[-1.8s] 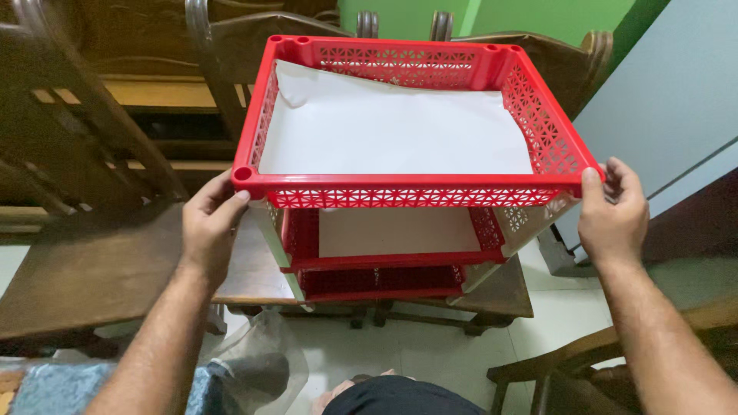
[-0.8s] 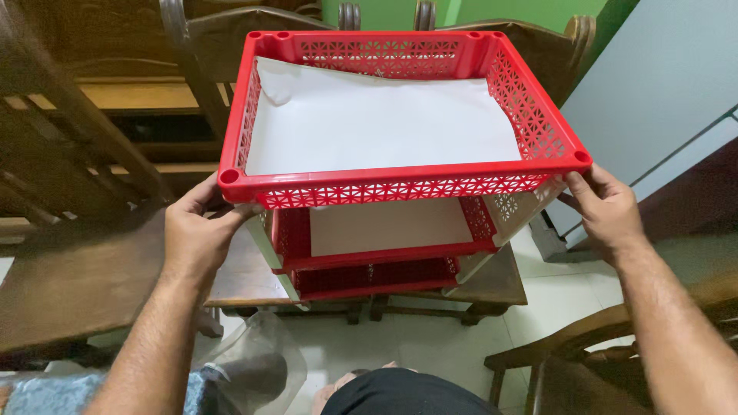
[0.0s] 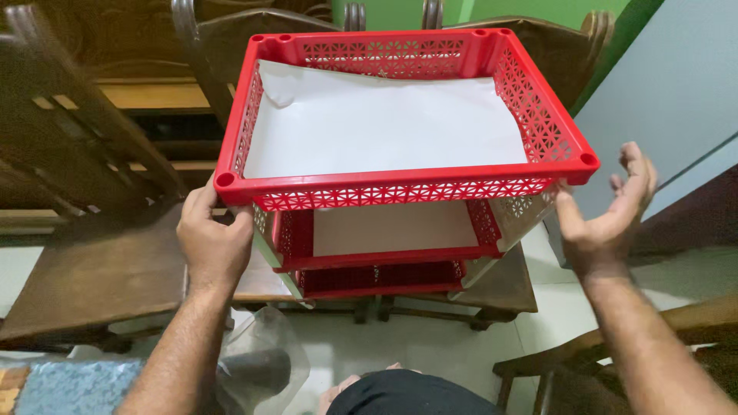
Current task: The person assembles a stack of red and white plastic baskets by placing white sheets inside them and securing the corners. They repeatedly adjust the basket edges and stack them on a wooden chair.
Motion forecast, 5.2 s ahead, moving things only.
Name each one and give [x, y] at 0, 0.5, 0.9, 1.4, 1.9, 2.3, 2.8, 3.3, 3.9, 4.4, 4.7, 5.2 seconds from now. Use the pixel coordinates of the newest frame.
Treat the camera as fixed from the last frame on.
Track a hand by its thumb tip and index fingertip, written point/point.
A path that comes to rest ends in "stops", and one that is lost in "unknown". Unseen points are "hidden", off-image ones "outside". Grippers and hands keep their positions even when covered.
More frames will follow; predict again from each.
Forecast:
red plastic basket lined with white sheet: [392, 121] [396, 124] [389, 126] [381, 128] [382, 119] [382, 119] [369, 129] [375, 125] [377, 127] [377, 124] [374, 123] [373, 129]
left hand: [245, 195]/[230, 170] [244, 202]/[244, 188] [254, 211]/[249, 187] [250, 208]/[245, 188] [211, 193]/[200, 176] [416, 183]/[404, 173] [569, 190]/[553, 162] [557, 190]/[546, 168] [556, 196]/[549, 170] [556, 225]/[531, 213] [547, 194]/[537, 189] [554, 182]/[541, 186]
right hand: [559, 192]/[615, 150] [275, 210]/[266, 171] [255, 192]/[221, 149] [259, 205]/[218, 164] [279, 190]/[262, 151] [552, 206]/[559, 194] [563, 187]/[560, 169] [560, 193]/[549, 173] [559, 197]/[549, 177] [564, 193]/[559, 170] [567, 184]/[559, 164] [582, 165]/[561, 162]

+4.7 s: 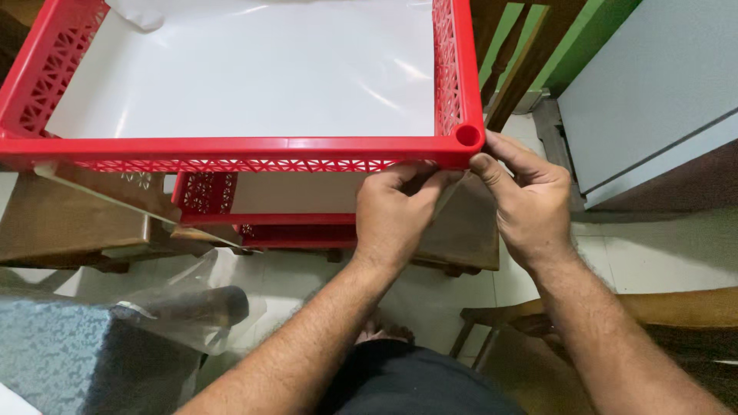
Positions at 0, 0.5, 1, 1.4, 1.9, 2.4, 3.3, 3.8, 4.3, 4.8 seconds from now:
red plastic basket lined with white sheet: [254, 60] [250, 69] [252, 67] [253, 54] [260, 45] [293, 110] [275, 120] [278, 124] [274, 130] [268, 102]
left hand: [448, 173]/[444, 162] [454, 159]/[444, 160] [450, 148]/[447, 152] [455, 232]/[426, 207] outside outside outside outside outside outside
right hand: [475, 161]/[475, 130] [491, 138]/[475, 128] [482, 130]/[468, 134] [498, 113]/[479, 117] outside outside outside outside outside outside

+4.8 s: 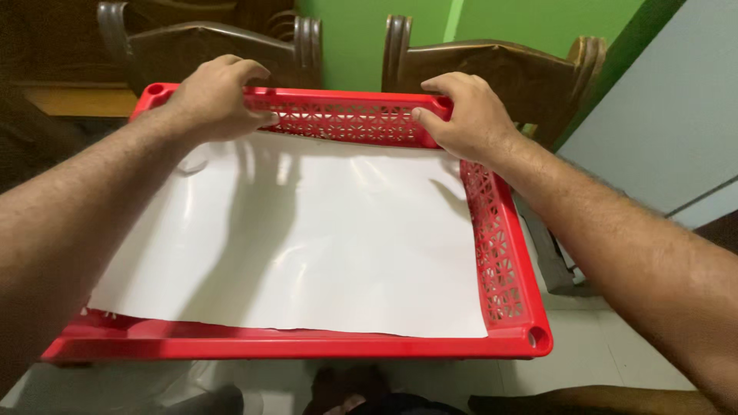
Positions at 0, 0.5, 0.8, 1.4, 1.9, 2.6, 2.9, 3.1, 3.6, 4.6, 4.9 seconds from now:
red plastic basket lined with white sheet: [309, 225] [323, 230] [305, 224] [315, 225] [321, 228] [325, 227] [318, 227] [317, 226] [320, 220] [304, 219] [305, 229]
left hand: [270, 121]/[261, 75] [154, 86]/[179, 113] [141, 90]/[174, 109] [150, 92]/[171, 92] [155, 98]/[183, 98] [171, 72]/[213, 118] [200, 107]/[203, 129] [192, 95]/[202, 124] [173, 124]/[192, 104] [133, 104]/[185, 121] [143, 111]/[183, 114]
right hand: [416, 113]/[426, 86] [232, 102]/[240, 93] [188, 98]/[212, 104] [196, 95]/[221, 106] [210, 106]/[232, 113] [211, 135]/[222, 117] [198, 144]/[219, 118] [200, 140]/[218, 116] [203, 126]/[223, 101] [199, 122]/[221, 104] [196, 136]/[211, 109]

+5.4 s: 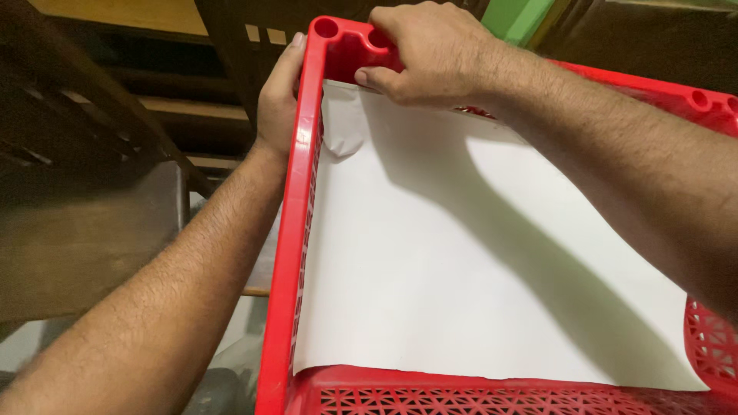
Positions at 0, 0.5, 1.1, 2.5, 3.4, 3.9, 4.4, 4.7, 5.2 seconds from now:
red plastic basket lined with white sheet: [494, 236] [500, 242] [499, 232] [495, 227] [499, 230] [501, 229] [492, 208] [496, 199] [508, 203]
left hand: [295, 30]/[332, 52] [310, 35]/[329, 54] [310, 26]/[320, 26] outside/[347, 48] [358, 15]/[360, 50] [357, 33]/[375, 62] [337, 20]/[367, 53] [329, 13]/[357, 40] [325, 36]/[356, 58]
right hand: [365, 83]/[389, 49] [370, 94]/[395, 60] [363, 78]/[386, 46] [398, 65]/[403, 51] [395, 60]/[397, 39] [391, 68]/[393, 54] [406, 45]/[404, 43] [394, 40]/[399, 43] [396, 56]/[396, 65]

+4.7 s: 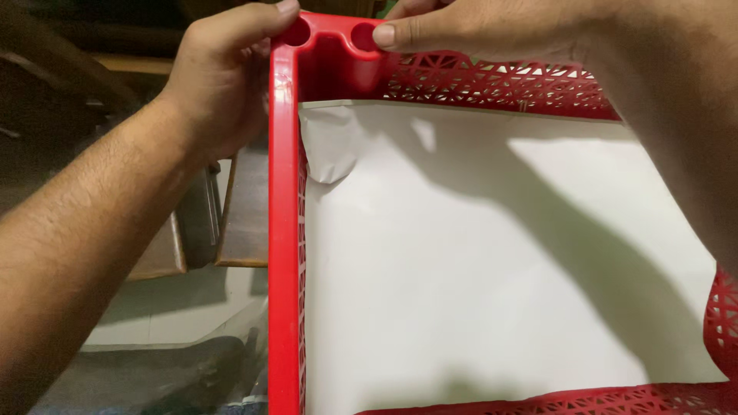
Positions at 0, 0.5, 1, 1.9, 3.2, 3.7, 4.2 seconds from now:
red plastic basket lined with white sheet: [502, 248] [516, 255] [528, 258] [531, 277] outside outside outside
left hand: [282, 4]/[326, 39] [281, 35]/[326, 61] [277, 45]/[284, 35] [283, 41]/[280, 33] outside outside outside
right hand: [375, 38]/[383, 36] [378, 62]/[379, 67] [380, 68]/[398, 66] [372, 69]/[397, 78] [306, 288]/[290, 251] outside outside

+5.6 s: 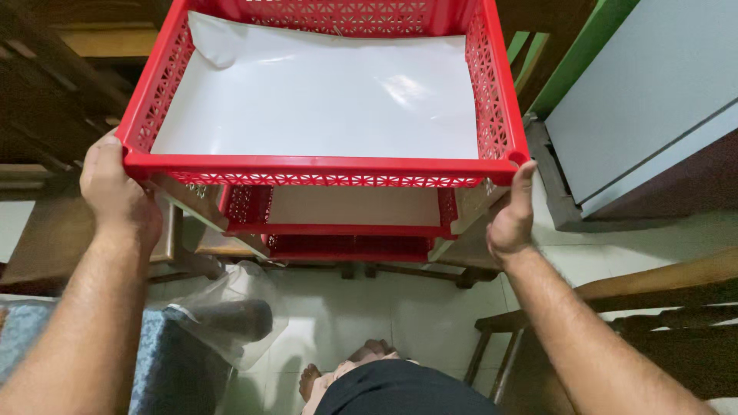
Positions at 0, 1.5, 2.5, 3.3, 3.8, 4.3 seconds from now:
red plastic basket lined with white sheet: [323, 90] [334, 87] [327, 115] [314, 119] [317, 124] [320, 128]
left hand: [110, 144]/[126, 132] [535, 191]/[546, 150] [416, 34]/outside [420, 24]/outside [421, 9]/[411, 1] [411, 13]/[411, 2]
right hand: [530, 166]/[496, 137] [463, 196]/[472, 175] outside outside unknown

